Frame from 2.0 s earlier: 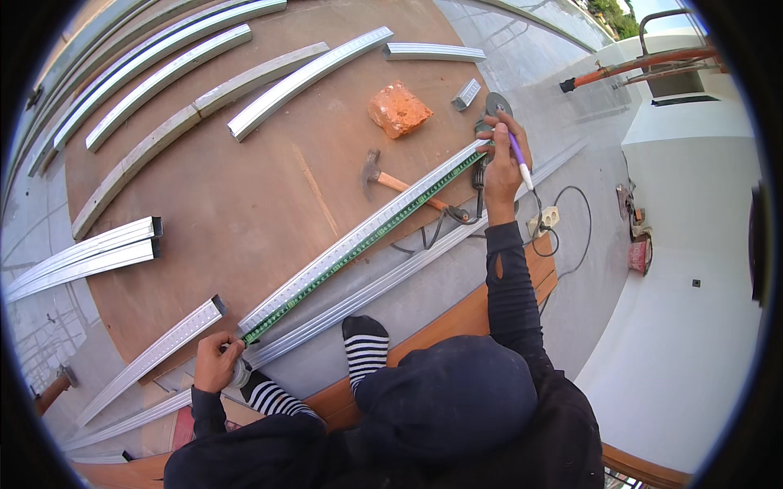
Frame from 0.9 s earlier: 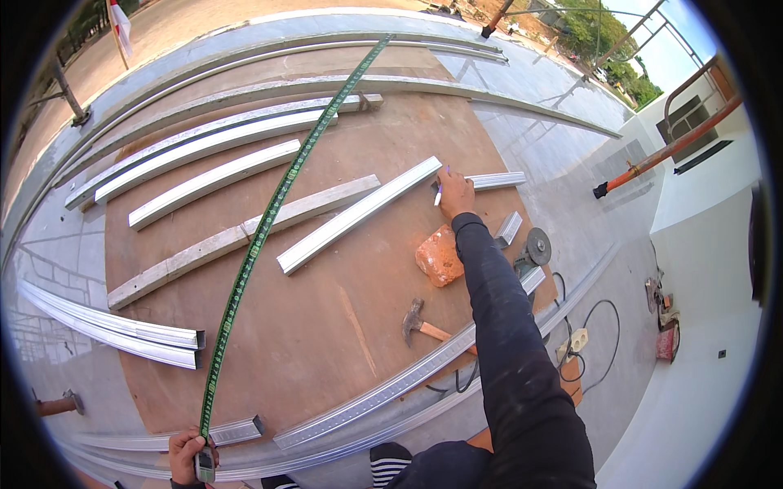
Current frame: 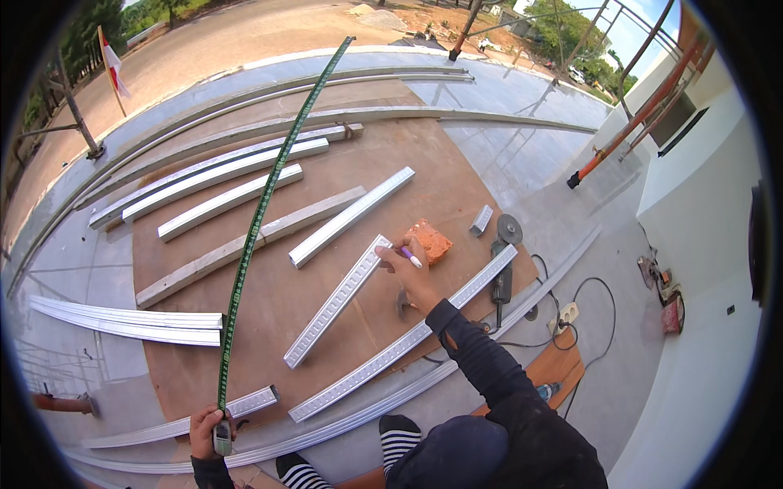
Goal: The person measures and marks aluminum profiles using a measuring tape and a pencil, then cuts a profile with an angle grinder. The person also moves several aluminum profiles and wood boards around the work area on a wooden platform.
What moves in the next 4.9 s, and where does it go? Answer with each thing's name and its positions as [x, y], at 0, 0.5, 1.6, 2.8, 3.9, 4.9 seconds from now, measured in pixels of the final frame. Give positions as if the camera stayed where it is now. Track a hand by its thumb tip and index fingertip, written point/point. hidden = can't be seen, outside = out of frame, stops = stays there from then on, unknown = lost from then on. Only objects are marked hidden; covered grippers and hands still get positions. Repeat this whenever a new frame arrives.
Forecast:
green tape measure: [223, 436] [244, 448] [231, 451] [238, 480] [233, 480] [260, 453]
purple and white marking pencil: [410, 256] [402, 278] [388, 334] [500, 305] [509, 259] [469, 306]
short embossed aluminum profile: [334, 302] [342, 319] [362, 338] [372, 362] [372, 362] [367, 367]
left hand: [217, 413]/[226, 417] [239, 424]/[245, 427] [229, 427]/[236, 431] [244, 465]/[246, 469] [243, 467]/[245, 465] [271, 436]/[271, 441]
right hand: [383, 247]/[397, 245] [397, 275]/[405, 265] [385, 334]/[378, 329] [485, 292]/[491, 294] [482, 255]/[493, 253] [445, 303]/[453, 301]

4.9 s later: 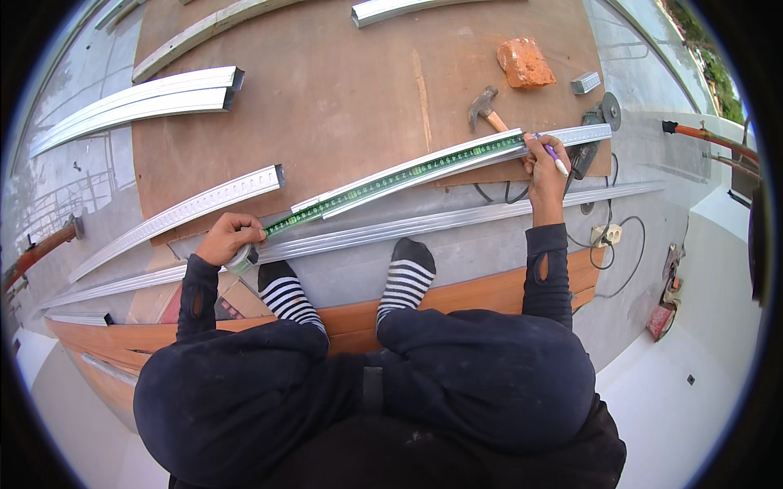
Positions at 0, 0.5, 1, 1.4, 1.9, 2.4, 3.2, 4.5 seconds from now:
green tape measure: [242, 258] [242, 257] [239, 263] [213, 254] [183, 273] [170, 284] [191, 268] [234, 270]
purple and white marking pencil: [552, 155] [553, 155] [568, 150] [451, 165] [420, 16] outside [349, 190] [552, 103]
short embossed aluminum profile: [407, 170] [405, 172] [414, 167] [408, 172] [390, 78] stops
medium-length aluminum profile: [410, 5] [410, 5] [410, 5] [410, 5] outside outside [458, 167] [437, 134]
left hand: [261, 235]/[260, 242] [261, 236]/[259, 242] [257, 239]/[258, 243] [218, 223]/[222, 229] [182, 239]/[190, 245] [165, 251]/[173, 257] [189, 234]/[198, 240] [247, 244]/[249, 248]
right hand: [527, 136]/[537, 139] [526, 137]/[535, 139] [545, 125]/[553, 131] [448, 168]/[449, 152] [414, 18]/[411, 7] outside [365, 214]/[360, 208] [536, 89]/[551, 98]

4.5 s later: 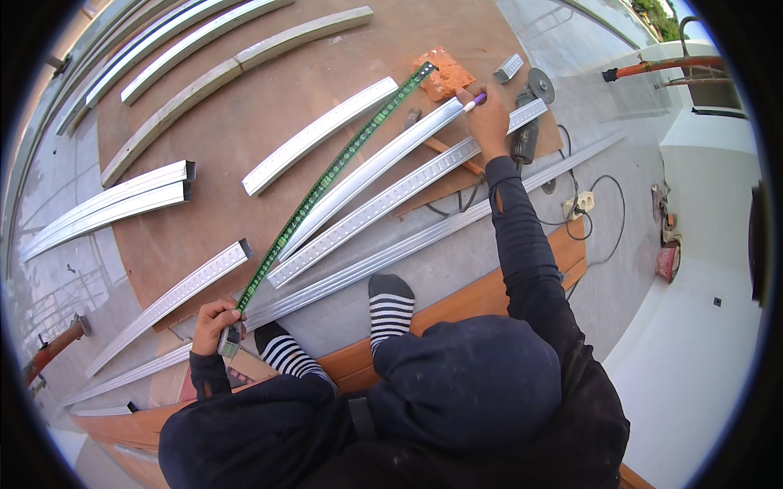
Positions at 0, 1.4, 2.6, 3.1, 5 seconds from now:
green tape measure: [230, 340] [266, 360] [267, 340] [271, 333] [274, 328]
purple and white marking pencil: [476, 101] [504, 150] [509, 155] [512, 153] [513, 148]
medium-length aluminum profile: [369, 172] [387, 222] [383, 221] [393, 226] [403, 220]
left hand: [236, 314]/[238, 318] [272, 335]/[274, 339] [273, 315]/[272, 313] [276, 304]/[277, 309] [281, 303]/[285, 302]
right hand: [456, 95]/[474, 97] [479, 150]/[488, 144] [483, 143]/[492, 145] [485, 141]/[493, 143] [488, 137]/[495, 139]

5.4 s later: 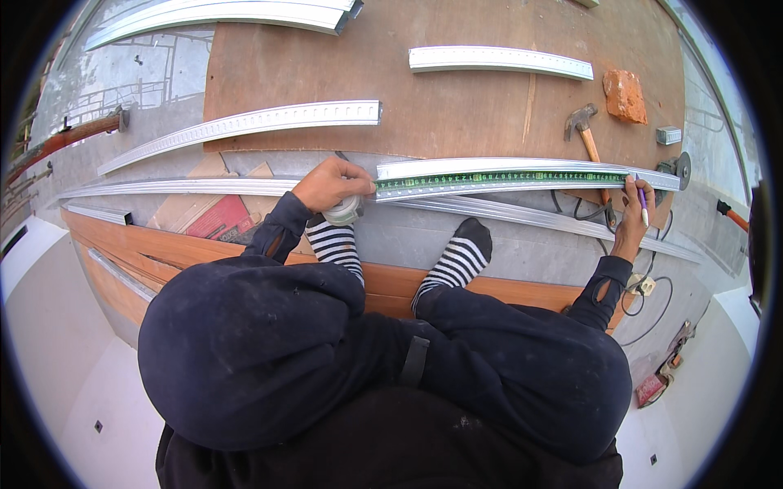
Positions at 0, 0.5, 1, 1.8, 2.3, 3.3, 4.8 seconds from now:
green tape measure: [344, 209] [344, 208] [344, 208] [315, 212] [291, 200] [356, 182] [411, 105]
purple and white marking pencil: [642, 202] [643, 201] [642, 200] [651, 213] [655, 209] [502, 126] [499, 84]
medium-length aluminum profile: [504, 186] [505, 185] [506, 185] [485, 175] [504, 145] stops
left hand: [369, 188]/[370, 189] [370, 188]/[370, 190] [370, 187]/[372, 188] [337, 188]/[337, 191] [318, 170]/[320, 177] [375, 146]/[382, 153] [428, 92]/[437, 59]
right hand: [630, 177]/[632, 182] [630, 177]/[632, 181] [629, 176]/[633, 181] [650, 184]/[652, 186] [655, 173]/[661, 172] [473, 115]/[463, 110] [457, 73]/[449, 83]

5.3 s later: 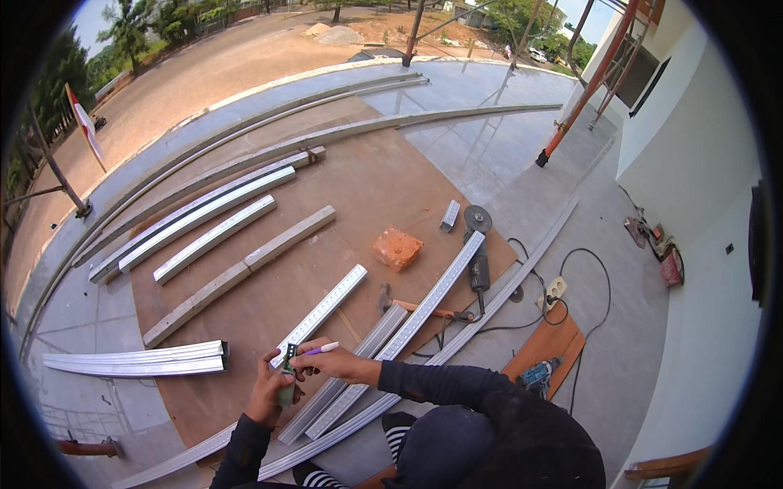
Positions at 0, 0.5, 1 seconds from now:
green tape measure: [286, 389] [248, 372] hidden
purple and white marking pencil: [317, 351] [355, 340] [400, 388]
left hand: [286, 378]/[281, 353] [260, 377]/[246, 368] [261, 374]/[253, 359]
right hand: [294, 364]/[292, 368] [340, 352]/[332, 346] [333, 409]/[326, 379]

